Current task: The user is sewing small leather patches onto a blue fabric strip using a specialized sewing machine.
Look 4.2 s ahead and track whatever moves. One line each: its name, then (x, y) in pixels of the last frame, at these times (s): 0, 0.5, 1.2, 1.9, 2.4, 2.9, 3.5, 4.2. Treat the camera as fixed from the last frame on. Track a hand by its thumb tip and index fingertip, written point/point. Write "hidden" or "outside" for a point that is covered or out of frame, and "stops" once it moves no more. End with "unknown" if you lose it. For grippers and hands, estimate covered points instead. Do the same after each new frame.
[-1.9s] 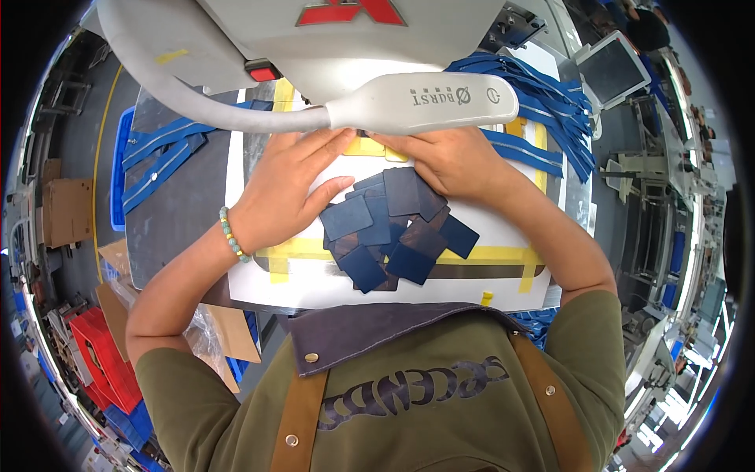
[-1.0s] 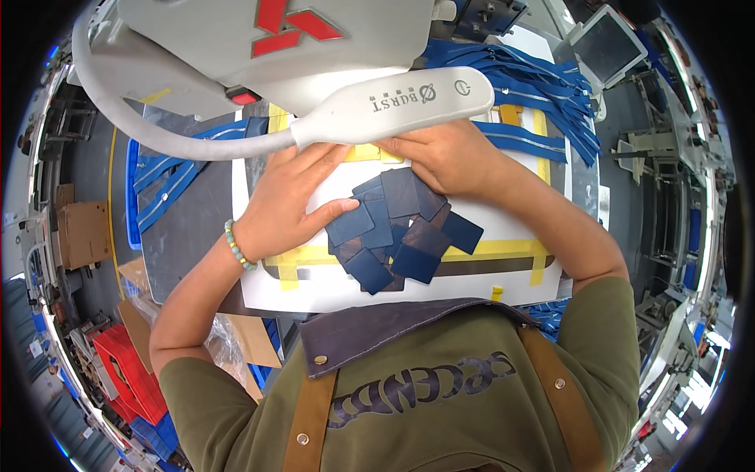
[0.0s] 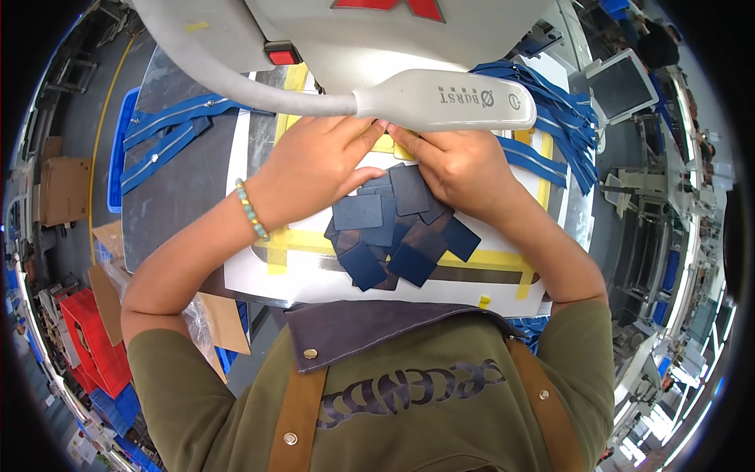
blue zipper strip with leather end patch: (517, 152) (520, 154) (503, 146) (502, 145) (506, 146) (500, 142) (505, 134) (515, 137)
left hand: (372, 174)/(377, 130) (360, 162)/(378, 127) (359, 150)/(377, 127) (345, 152)/(376, 132) (345, 150)/(380, 130) (353, 165)/(370, 137) (348, 159)/(352, 124) (326, 104)/(322, 90)
right hand: (420, 153)/(396, 135) (415, 157)/(403, 139) (415, 163)/(403, 144) (418, 170)/(407, 148) (428, 169)/(408, 143) (439, 171)/(411, 147) (435, 155)/(405, 133) (438, 161)/(412, 132)

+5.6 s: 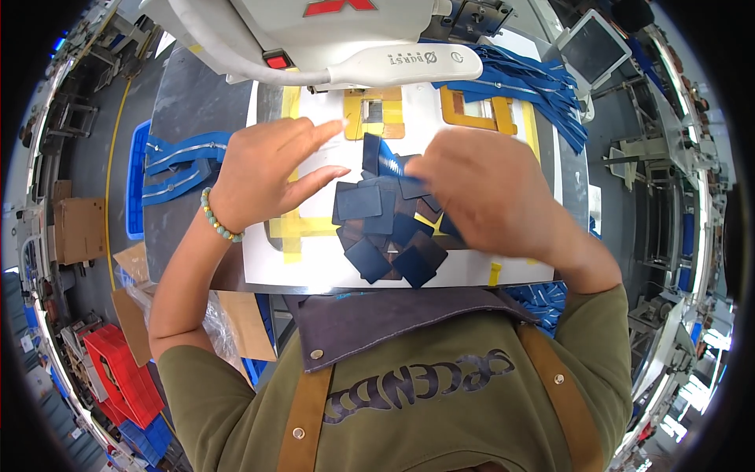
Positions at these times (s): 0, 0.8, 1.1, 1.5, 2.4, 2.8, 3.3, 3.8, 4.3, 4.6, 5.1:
blue zipper strip with leather end patch: (393, 166) (407, 108) (403, 110) (400, 115) (406, 114) (408, 128) (394, 135) (408, 125) (390, 127) stops
left hand: (331, 171)/(342, 127) (346, 119)/(365, 118) (348, 121)/(365, 122) (351, 123)/(362, 131) (350, 129)/(354, 124) (356, 135)/(359, 132) (359, 136)/(358, 133) (357, 132)/(357, 130) (359, 142)/(365, 113) stops
right hand: (430, 192)/(419, 181) (405, 103)/(404, 120) (405, 103)/(406, 122) (404, 107)/(402, 121) (409, 110)/(396, 109) (383, 137)/(380, 125) (382, 131)/(378, 130) (384, 133)/(378, 125) (402, 135)/(404, 136) (405, 131)/(403, 134) (407, 131)/(402, 130)

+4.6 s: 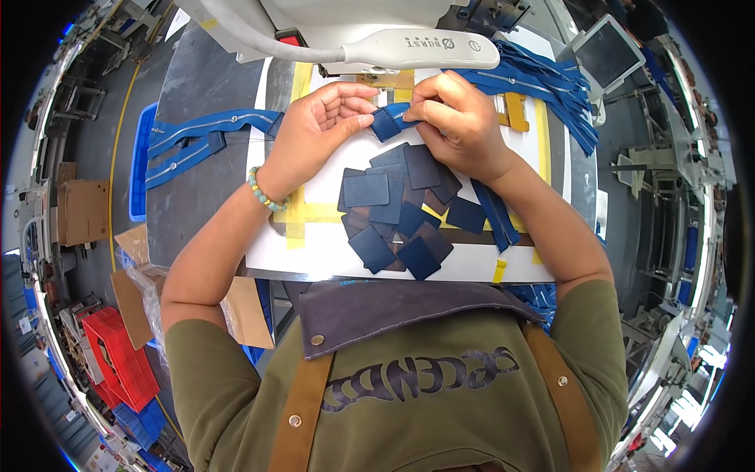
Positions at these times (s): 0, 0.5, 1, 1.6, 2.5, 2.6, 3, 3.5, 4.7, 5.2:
blue zipper strip with leather end patch: (401, 114) (401, 115) (422, 117) (435, 88) (437, 81) (436, 81) (435, 108) (235, 140) stops
blue zipper strip with leather end patch: (216, 122) (216, 122) (216, 122) (172, 136) (253, 160) (255, 160) (246, 152) (207, 139) stops
left hand: (367, 122)/(375, 95) (368, 123)/(376, 97) (398, 158)/(402, 105) (268, 119)/(272, 96) (264, 110)/(278, 113) (265, 110)/(279, 113) (265, 125)/(270, 107) (183, 112)/(187, 99) (317, 110)/(338, 92) (306, 132)/(326, 117)
right hand: (417, 118)/(416, 121) (419, 119)/(415, 117) (429, 119)/(414, 106) (430, 98)/(422, 94) (438, 79)/(428, 82) (438, 79)/(427, 81) (443, 112)/(425, 97) (390, 383)/(314, 347) (477, 152)/(462, 136) (502, 270)/(500, 256)

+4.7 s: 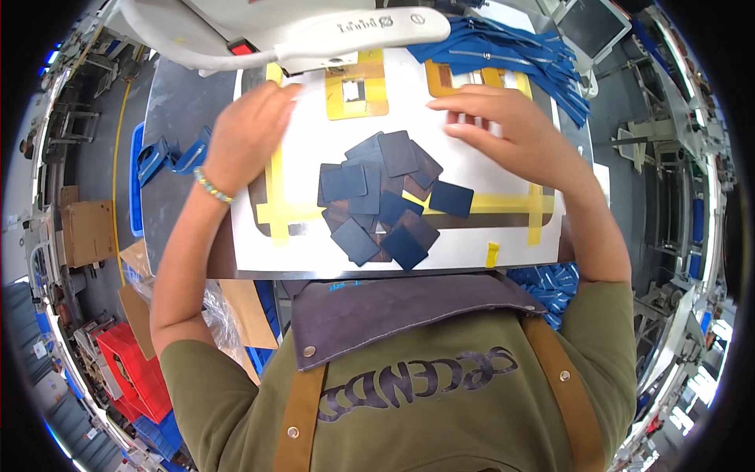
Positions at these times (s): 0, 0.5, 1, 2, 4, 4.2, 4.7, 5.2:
navy leather patch: (451, 198) (451, 198) (451, 194) (347, 89) (352, 93) (352, 94) (354, 93) (352, 85)
pile of navy leather patches: (380, 197) (380, 197) (381, 167) (360, 158) stops
left hand: (289, 108)/(307, 88) (280, 131)/(297, 114) (380, 236)/(415, 220) (320, 119)/(340, 99) (321, 116)/(331, 99) (324, 111)/(334, 98) (318, 112)/(338, 94) (316, 106)/(337, 85)
right hand: (454, 130)/(437, 115) (497, 253)/(493, 238) (461, 212)/(464, 183) (392, 94)/(378, 89) (384, 103)/(355, 97) (381, 107)/(355, 99) (395, 87)/(366, 78) (446, 23)/(441, 11)

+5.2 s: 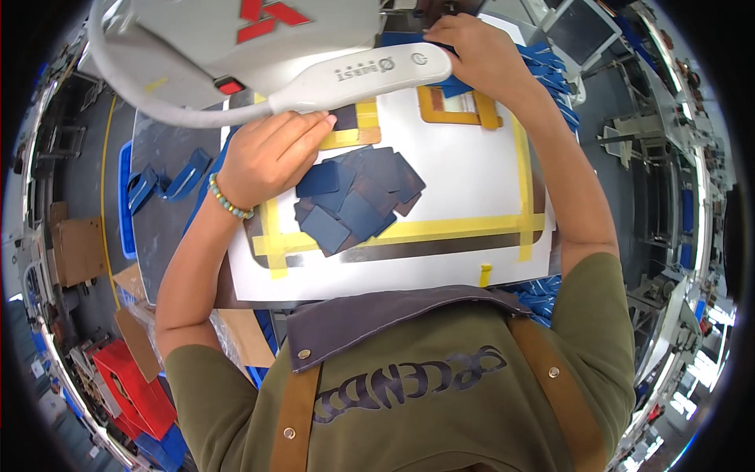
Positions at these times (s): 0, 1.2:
blue zipper strip: (458, 83) (485, 133)
left hand: (308, 140)/(329, 120) (360, 154)/(367, 132)
right hand: (437, 44)/(431, 31) (382, 160)/(382, 145)

